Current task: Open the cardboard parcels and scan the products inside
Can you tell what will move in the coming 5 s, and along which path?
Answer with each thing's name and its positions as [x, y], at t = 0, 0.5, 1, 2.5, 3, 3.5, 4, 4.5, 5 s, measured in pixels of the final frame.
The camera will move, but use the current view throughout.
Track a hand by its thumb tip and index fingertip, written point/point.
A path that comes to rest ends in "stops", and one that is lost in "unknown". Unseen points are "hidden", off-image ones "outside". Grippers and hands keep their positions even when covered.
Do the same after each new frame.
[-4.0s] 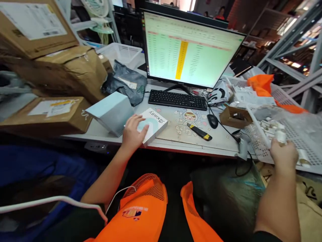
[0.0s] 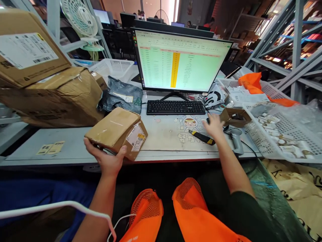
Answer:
brown cardboard parcel: [118, 133] [145, 132] [155, 133] [130, 123] [119, 132] [105, 143] [149, 140] stops
yellow and black utility knife: [202, 137] [202, 137] [202, 137] [202, 137] [202, 137] [202, 137] [197, 135] [176, 153] [194, 132]
gray barcode scanner: [235, 138] [237, 141] [202, 160] [244, 143] stops
left hand: [126, 147]/[83, 137] [133, 132]/[113, 123] [155, 147]/[120, 125] [110, 121]/[112, 116] unknown
right hand: [205, 121]/[209, 116] [233, 145]/[238, 146] [199, 169]/[201, 166] [204, 121]/[205, 121] [184, 112]/[188, 110] [134, 160]/[148, 131] [197, 140]/[200, 134] [179, 160]/[175, 150] [194, 138]/[191, 130]

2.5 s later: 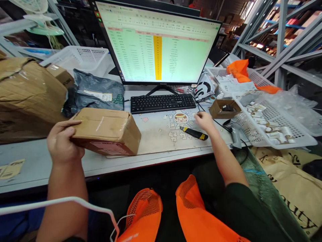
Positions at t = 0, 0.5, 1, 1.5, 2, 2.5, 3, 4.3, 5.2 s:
brown cardboard parcel: [106, 132] [94, 143] [80, 157] [133, 144] [134, 146] [133, 146] [105, 148] [119, 144] [156, 144]
yellow and black utility knife: [194, 133] [194, 133] [194, 133] [190, 132] [168, 158] [186, 131] [193, 139] [147, 159] [168, 151]
right hand: [196, 115]/[197, 115] [174, 108]/[178, 105] [118, 174]/[132, 137] [190, 137]/[192, 129] [172, 164]/[166, 154] [186, 137]/[182, 128] [192, 143]/[191, 135] [152, 165]/[146, 154] [172, 155]/[166, 143]

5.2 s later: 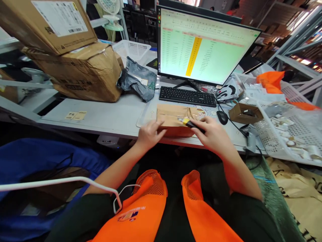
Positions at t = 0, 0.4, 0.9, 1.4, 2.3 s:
brown cardboard parcel: [179, 121] [178, 121] [182, 121] [180, 121] [182, 114]
yellow and black utility knife: [191, 124] [180, 119] [225, 123] [216, 127] [216, 127]
left hand: [164, 128]/[162, 120] [170, 126]/[169, 119] [176, 114]/[179, 105] [178, 112]/[185, 109] [176, 110]/[182, 106]
right hand: [193, 127]/[189, 119] [182, 120]/[182, 118] [224, 126]/[225, 123] [193, 119]/[195, 108] [189, 141]/[187, 138]

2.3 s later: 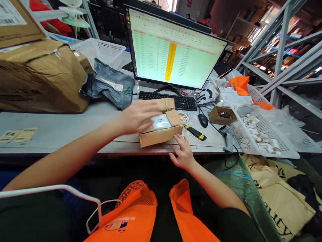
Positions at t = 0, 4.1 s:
pale blue product box: [161, 122] [131, 124]
left hand: [154, 121]/[161, 115] [117, 128]/[117, 127]
right hand: [171, 151]/[170, 147] [224, 139]/[227, 140]

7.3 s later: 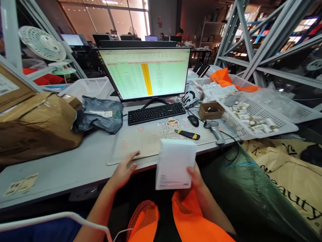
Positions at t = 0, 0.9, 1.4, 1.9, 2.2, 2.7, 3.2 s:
pale blue product box: [176, 164] [209, 150] [217, 158] [217, 160] stops
left hand: [135, 163]/[137, 153] [121, 155]/[113, 152] stops
right hand: [187, 166]/[184, 155] [220, 159]/[212, 153] [229, 168]/[220, 162] [227, 170]/[220, 164] [225, 170]/[224, 164] [225, 171]/[225, 164] [222, 169]/[223, 162]

